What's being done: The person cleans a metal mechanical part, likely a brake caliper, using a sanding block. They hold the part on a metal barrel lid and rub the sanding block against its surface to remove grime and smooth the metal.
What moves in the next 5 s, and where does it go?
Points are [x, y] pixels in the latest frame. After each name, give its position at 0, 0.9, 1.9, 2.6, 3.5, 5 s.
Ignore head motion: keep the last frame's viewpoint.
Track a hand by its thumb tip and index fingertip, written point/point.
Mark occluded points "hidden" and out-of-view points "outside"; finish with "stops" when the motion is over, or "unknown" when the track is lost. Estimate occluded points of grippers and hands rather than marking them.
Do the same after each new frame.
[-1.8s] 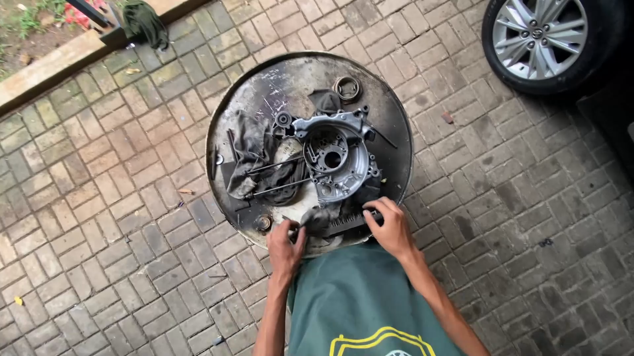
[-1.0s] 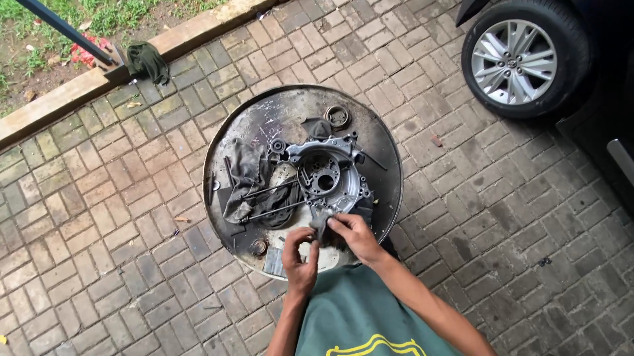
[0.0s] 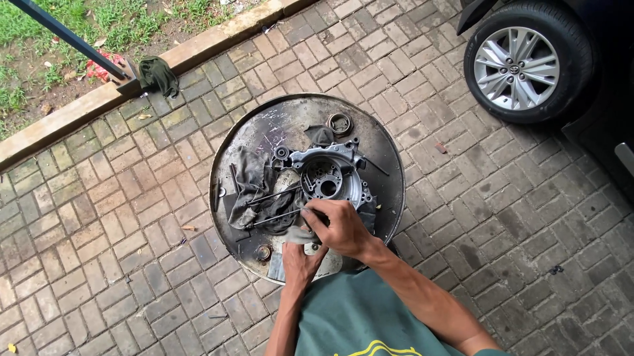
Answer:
small grey rag: [302, 230] [388, 117] hidden [401, 171] [349, 154] [348, 150]
left hand: [328, 244]/[313, 235] [302, 219]/[303, 209] [329, 156]/[325, 137] [332, 170]/[330, 149] [367, 214]/[358, 189] [366, 215]/[358, 191]
right hand: [304, 209]/[304, 219] [394, 118]/[388, 121] [334, 157]/[332, 129] [410, 159]/[419, 152] [354, 161]/[341, 154] [350, 159]/[344, 138]

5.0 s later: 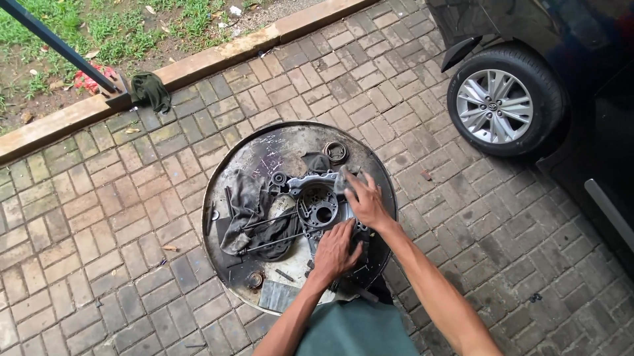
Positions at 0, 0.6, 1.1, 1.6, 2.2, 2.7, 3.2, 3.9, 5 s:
small grey rag: [345, 180] [348, 180] [344, 178] [347, 185] [344, 184] [361, 188] [369, 186] [361, 194] [357, 177]
right hand: [347, 189]/[342, 169] [353, 183]/[355, 162] [347, 178]/[346, 156] [344, 179]/[344, 173] [344, 181]/[345, 171] [367, 183]/[367, 178] [361, 179]/[363, 178] [348, 177]/[349, 182] [348, 171]/[364, 180]

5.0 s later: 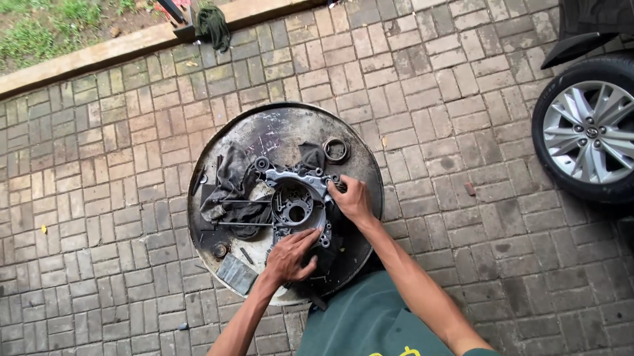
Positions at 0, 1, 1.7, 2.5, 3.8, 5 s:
small grey rag: [339, 188] [329, 164] [337, 172] [341, 227] [359, 232] [359, 232]
black wire brush: [305, 291] [305, 291] [305, 291] [305, 291] [315, 236] [349, 179]
left hand: [316, 258]/[320, 229] [315, 256]/[320, 229] [316, 252]/[320, 229] [262, 267]/[262, 261] [351, 272]/[334, 256] [275, 140]/[278, 135]
right hand: [329, 179]/[345, 193] [320, 177]/[325, 175] [329, 169]/[325, 170] [348, 236]/[345, 234] [327, 259]/[318, 253] [351, 189]/[360, 206]

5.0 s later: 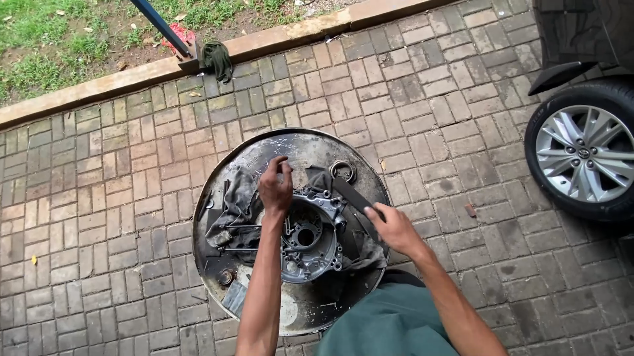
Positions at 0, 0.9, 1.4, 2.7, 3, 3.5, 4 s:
black wire brush: [358, 201] [343, 209] [344, 207] [338, 205] [335, 201] [335, 196] [328, 198]
right hand: [364, 211]/[372, 228] [357, 214]/[369, 217] [352, 215]/[366, 210] [347, 214]/[362, 210] [351, 213]/[364, 211] [348, 204]/[363, 200] [350, 211]/[362, 213]

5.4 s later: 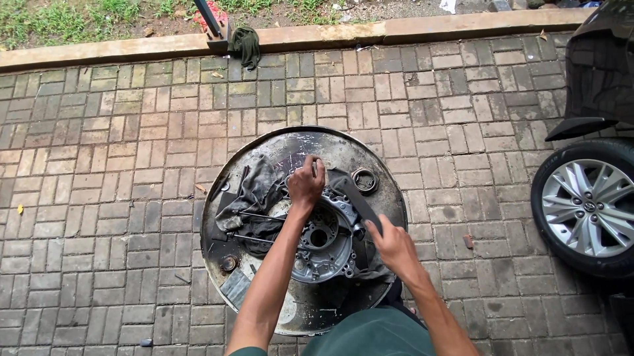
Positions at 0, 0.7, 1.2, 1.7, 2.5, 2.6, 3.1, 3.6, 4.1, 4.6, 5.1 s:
black wire brush: [362, 206] [373, 207] [370, 206] [371, 207] [355, 196] [358, 194] [375, 205] [372, 203] [373, 203] [368, 205] [385, 215]
right hand: [366, 223]/[372, 231] [377, 220]/[384, 219] [372, 221]/[379, 231] [376, 223]/[384, 233] [358, 205]/[368, 212] [360, 208]/[370, 215] [377, 217]/[385, 225] [371, 216]/[381, 227] [374, 215]/[382, 221] [370, 218]/[379, 224] [391, 226]/[399, 227]

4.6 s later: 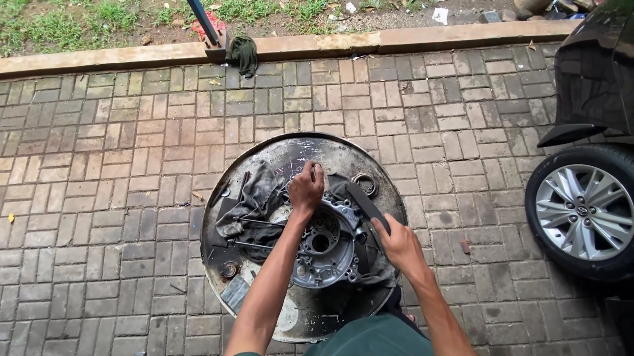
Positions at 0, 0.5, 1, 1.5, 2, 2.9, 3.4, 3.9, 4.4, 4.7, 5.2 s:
black wire brush: [369, 208] [385, 218] [374, 209] [375, 210] [372, 212] [364, 206] [372, 201] [370, 198] [369, 199] [380, 216] [379, 211]
right hand: [371, 221]/[379, 227] [392, 229]/[399, 230] [379, 221]/[385, 239] [380, 228]/[386, 238] [377, 229]/[384, 233] [364, 218]/[376, 226] [375, 210]/[384, 215] [376, 207]/[381, 212] [375, 211]/[383, 214] [385, 232]/[395, 238] [384, 227]/[391, 234]

